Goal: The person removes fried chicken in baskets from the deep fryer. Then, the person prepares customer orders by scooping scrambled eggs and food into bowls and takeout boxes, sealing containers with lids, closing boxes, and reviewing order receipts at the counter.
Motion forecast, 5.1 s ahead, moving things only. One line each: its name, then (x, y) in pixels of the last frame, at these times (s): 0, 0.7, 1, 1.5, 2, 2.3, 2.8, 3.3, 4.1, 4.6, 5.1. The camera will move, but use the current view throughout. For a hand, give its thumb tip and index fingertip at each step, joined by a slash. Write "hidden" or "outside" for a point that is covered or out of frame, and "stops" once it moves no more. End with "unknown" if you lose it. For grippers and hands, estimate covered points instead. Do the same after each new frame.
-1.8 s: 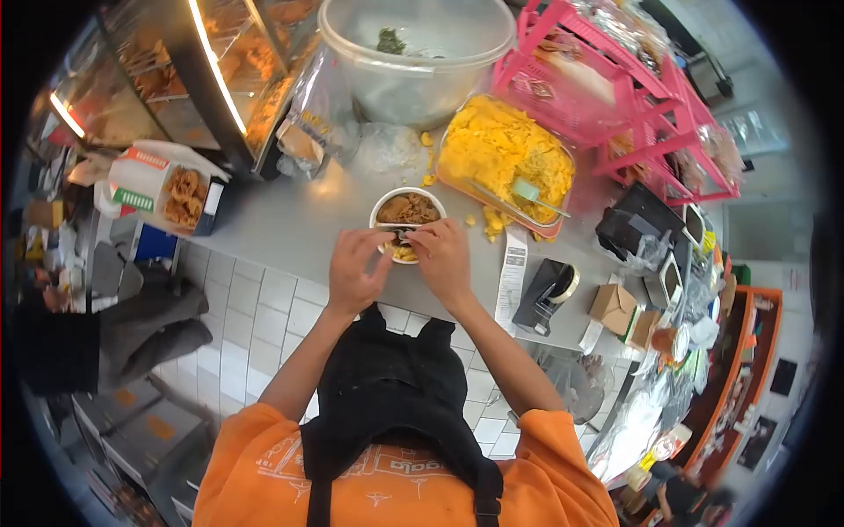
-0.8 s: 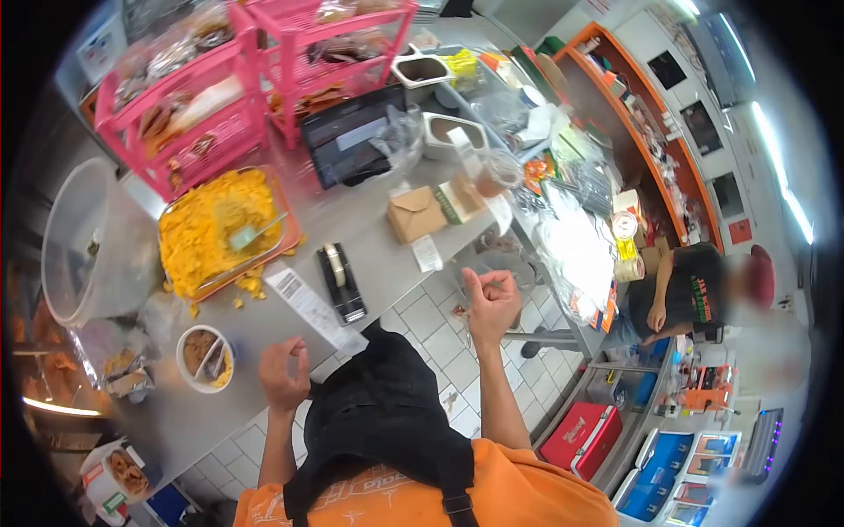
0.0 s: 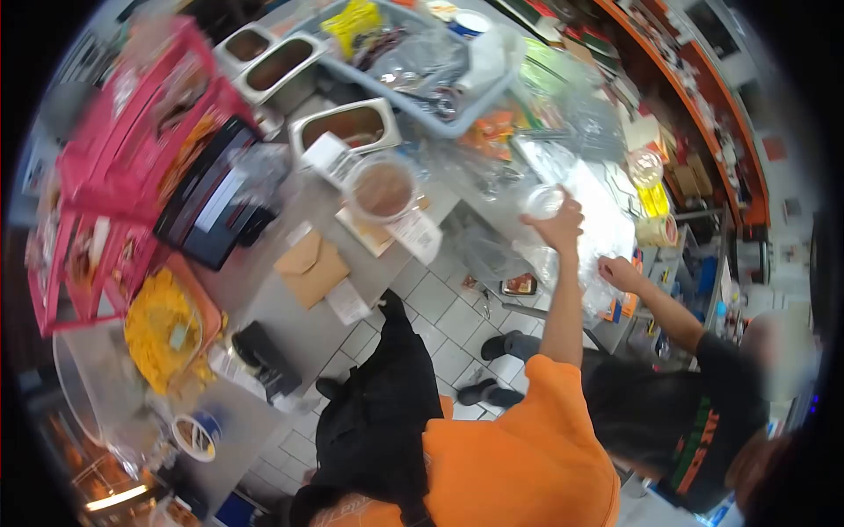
clear round plastic lid: (545, 204) outside outside outside outside outside outside outside outside outside outside
clear round plastic lid: (545, 204) (281, 500) (278, 505) (277, 507) (269, 489) (163, 423) (169, 411) stops
clear round plastic lid: (545, 204) outside outside outside (215, 524) outside outside outside outside outside outside
left hand: (319, 473)/(317, 474) outside outside outside outside/(208, 525) outside outside outside outside outside outside
right hand: (521, 220)/(563, 187) outside/(244, 499) outside/(246, 508) outside/(239, 512) outside/(225, 497) (182, 476)/(146, 444) outside/(197, 525) outside outside outside outside

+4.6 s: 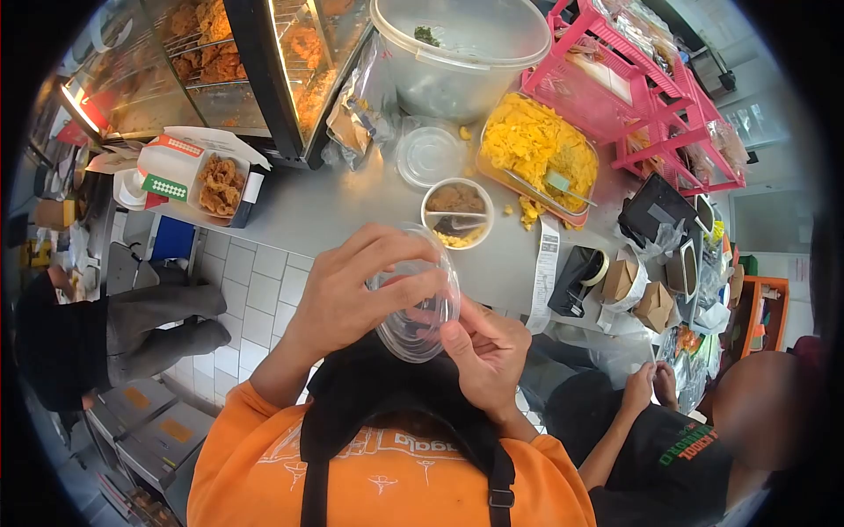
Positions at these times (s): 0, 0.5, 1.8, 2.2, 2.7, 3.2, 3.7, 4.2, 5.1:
clear round plastic lid: (414, 294) (365, 359) (383, 358) (392, 373) (477, 290) (464, 215) (470, 210) (467, 218) (474, 232)
clear round plastic lid: (411, 294) (361, 359) (346, 353) (352, 368) (251, 217) (436, 147) (433, 156) stops
left hand: (406, 285)/(438, 276) (408, 316)/(413, 313) (427, 339)/(417, 324) (439, 339)/(418, 331) (324, 210)/(321, 215) (436, 155)/(444, 148) (483, 242)/(497, 193) (469, 223)/(482, 188) (505, 227)/(508, 206)
right hand: (436, 326)/(440, 284) (425, 330)/(430, 308) (421, 327)/(435, 324) (428, 333)/(444, 331) (519, 316)/(508, 321) (504, 218)/(497, 222) (497, 217)/(496, 224) (488, 215)/(495, 199) (476, 427)/(463, 420)

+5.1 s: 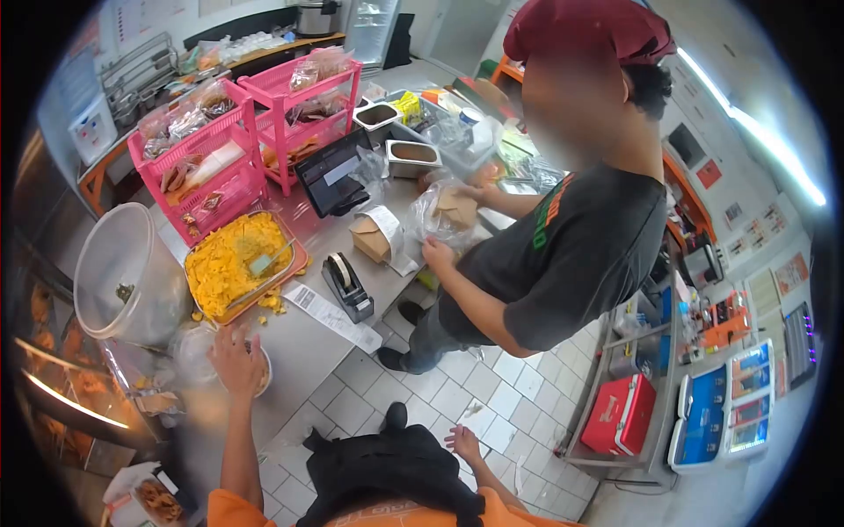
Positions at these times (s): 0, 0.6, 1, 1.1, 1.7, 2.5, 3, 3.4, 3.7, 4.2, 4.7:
round paper bowl of meat and egg: (251, 369) (245, 364) (246, 363) (246, 361) (251, 302) (234, 373) stops
clear round plastic lid: (251, 368) (245, 363) (246, 364) (247, 362) (242, 367) (234, 373) stops
wrapped black plastic spoon: hidden hidden hidden hidden (432, 102) (264, 335) stops
left hand: (259, 340)/(247, 327) (279, 365)/(262, 337) (274, 363)/(257, 338) (272, 358)/(255, 335) (353, 280)/(331, 261) (318, 373)/(310, 355) (350, 339)/(326, 311) (345, 348)/(320, 312) (350, 342)/(322, 308) (342, 327)/(320, 307) (285, 345)/(286, 330)
right hand: (459, 421)/(450, 429) (318, 348)/(320, 353) (383, 86)/(383, 91) (402, 97)/(405, 101) (428, 112)/(436, 110) (312, 357)/(303, 344) (354, 317)/(359, 296) (342, 334)/(339, 329) (371, 326)/(374, 308) (346, 306)/(367, 274) (357, 275)/(361, 290)

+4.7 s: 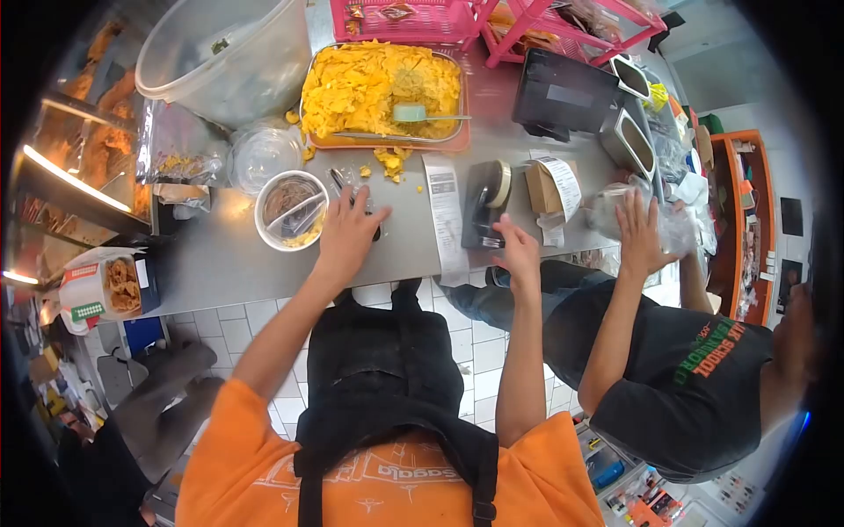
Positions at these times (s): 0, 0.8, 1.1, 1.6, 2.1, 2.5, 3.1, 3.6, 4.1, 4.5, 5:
round paper bowl of meat and egg: (291, 211) (291, 211) (291, 211) (291, 211) (291, 211) (291, 207) (296, 208) (296, 208) (296, 208) (311, 205) (308, 205)
clear round plastic lid: (291, 211) (291, 211) (291, 211) (291, 211) (291, 211) (291, 207) (296, 208) (296, 208) (296, 208) (311, 205) (308, 205)
wrapped black plastic spoon: (348, 195) (377, 208) (377, 208) (376, 195) (271, 211) (284, 212) (290, 212) (290, 212) (290, 212) (308, 212) (305, 212)
strip of clear tape: hidden (488, 289) (476, 290) (378, 221) (279, 207) (293, 215) hidden hidden hidden hidden hidden
strip of clear tape: hidden hidden hidden hidden hidden hidden hidden (486, 310) (377, 260) (315, 216) hidden
left hand: (372, 222)/(386, 207) (480, 236)/(486, 253) (476, 256)/(472, 260) (361, 182)/(362, 183) (243, 195)/(239, 192) (257, 213)/(264, 211) (341, 256)/(360, 259) (497, 248)/(492, 253) (322, 223)/(325, 221) (273, 210)/(278, 209) (392, 259)/(392, 240)
right hand: (507, 215)/(494, 228) (494, 300)/(488, 304) (476, 308)/(473, 316) (392, 223)/(395, 239) (300, 216)/(316, 226) (328, 204)/(323, 209) (517, 230)/(513, 234) (487, 346)/(477, 354) (426, 291)/(429, 293) (345, 205)/(346, 214) (470, 244)/(517, 239)

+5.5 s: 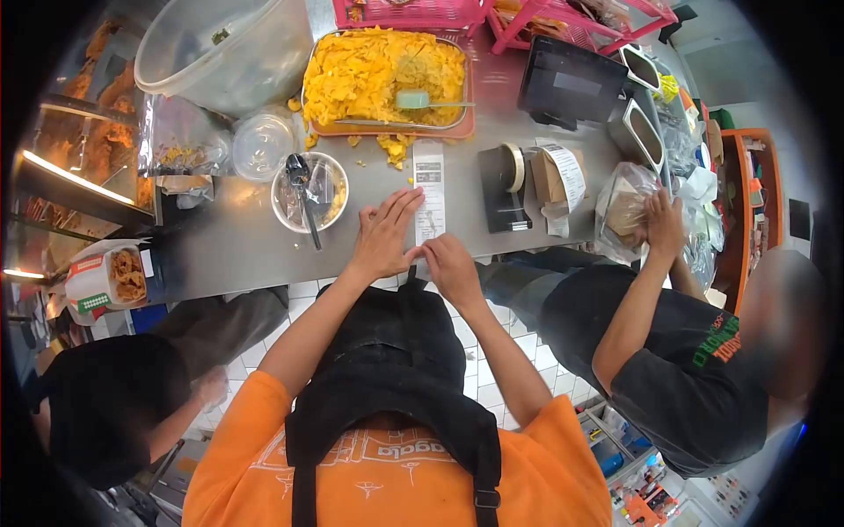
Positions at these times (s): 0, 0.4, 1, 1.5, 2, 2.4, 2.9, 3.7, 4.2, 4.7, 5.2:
round paper bowl of meat and egg: (310, 192) (310, 192) (317, 187) (315, 191) (339, 196) (365, 208) (427, 228) (447, 141) (562, 175) (544, 178) (544, 177)
clear round plastic lid: (310, 192) (310, 192) (316, 187) (315, 191) (339, 196) (365, 209) (428, 228) (449, 141) (564, 174) (545, 177) (547, 176)
wrapped black plastic spoon: (306, 199) (306, 199) (303, 186) (314, 197) (341, 201) (360, 215) (421, 227) (429, 151) (551, 181) hidden hidden
long white order receipt: (429, 204) (429, 211) (414, 220) (339, 195) (397, 205) (449, 183) (413, 221) (448, 146) (564, 162) (542, 166) (548, 176)
brown kraft takeout box: (558, 177) (558, 177) (558, 177) (558, 177) (558, 177) (558, 177) (558, 177) (563, 172) (600, 194) (591, 193) (591, 193)
left hand: (422, 251)/(421, 197) (420, 254)/(422, 200) (344, 210)/(291, 151) (297, 187)/(268, 170) (307, 196)/(300, 196) (327, 187)/(329, 191) (384, 181)/(414, 182) (455, 111)/(450, 110) (577, 161)/(569, 151) (555, 163)/(541, 153) (405, 212)/(388, 192)
right hand: (436, 246)/(439, 238) (467, 237)/(467, 233) (415, 222)/(436, 195) (338, 204)/(376, 168) (403, 229)/(412, 221) (445, 214)/(457, 196) (440, 250)/(474, 226) (546, 190)/(574, 162) (582, 214)/(617, 182) (573, 133)/(576, 130) (630, 162)/(629, 161)

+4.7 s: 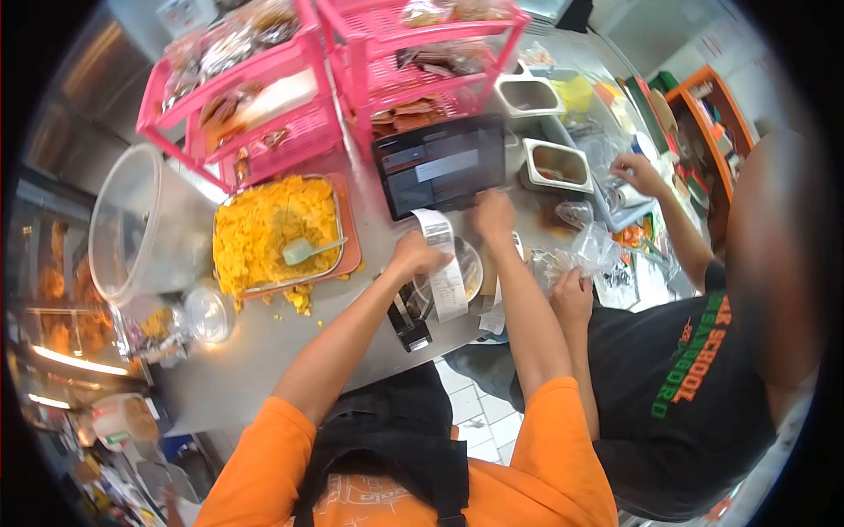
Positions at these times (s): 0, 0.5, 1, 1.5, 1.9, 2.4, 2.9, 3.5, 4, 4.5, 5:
round paper bowl of meat and egg: (450, 273) (430, 286) stops
clear round plastic lid: (450, 273) (430, 287) stops
long white order receipt: (442, 263) (430, 287) stops
thin black pen: hidden hidden (184, 380) (185, 393) (186, 409) (270, 393) (286, 390) (356, 395) (395, 396) (460, 330) (431, 396)
large takeout box of chicken and rice: (155, 409) (155, 409) (155, 409) (158, 409) (165, 415) (207, 399) stops
small orange and green box of fried pieces: (125, 422) (125, 422) (125, 422) (142, 427) (146, 430) (196, 407) (163, 419) stops
long white order receipt: hidden hidden hidden hidden hidden hidden (234, 391) (343, 352) (331, 353) (331, 345) (315, 352)
left hand: (450, 258)/(439, 250) (291, 377)/(282, 357) (134, 449)/(137, 435) (154, 439)/(150, 431) (161, 443)/(155, 430) (192, 426)/(171, 411) (157, 417)/(167, 410) (156, 412)/(163, 409) (257, 439)/(242, 425) (350, 372)/(331, 336) (313, 405)/(300, 384)
right hand: (472, 210)/(476, 204) (530, 224)/(534, 220) (188, 408)/(196, 402) (172, 405)/(185, 396) (179, 424)/(192, 419) (249, 391)/(266, 395) (258, 380)/(277, 397) (376, 382)/(380, 395) (371, 387)/(378, 399) (398, 340)/(434, 333) (373, 380)/(393, 380)

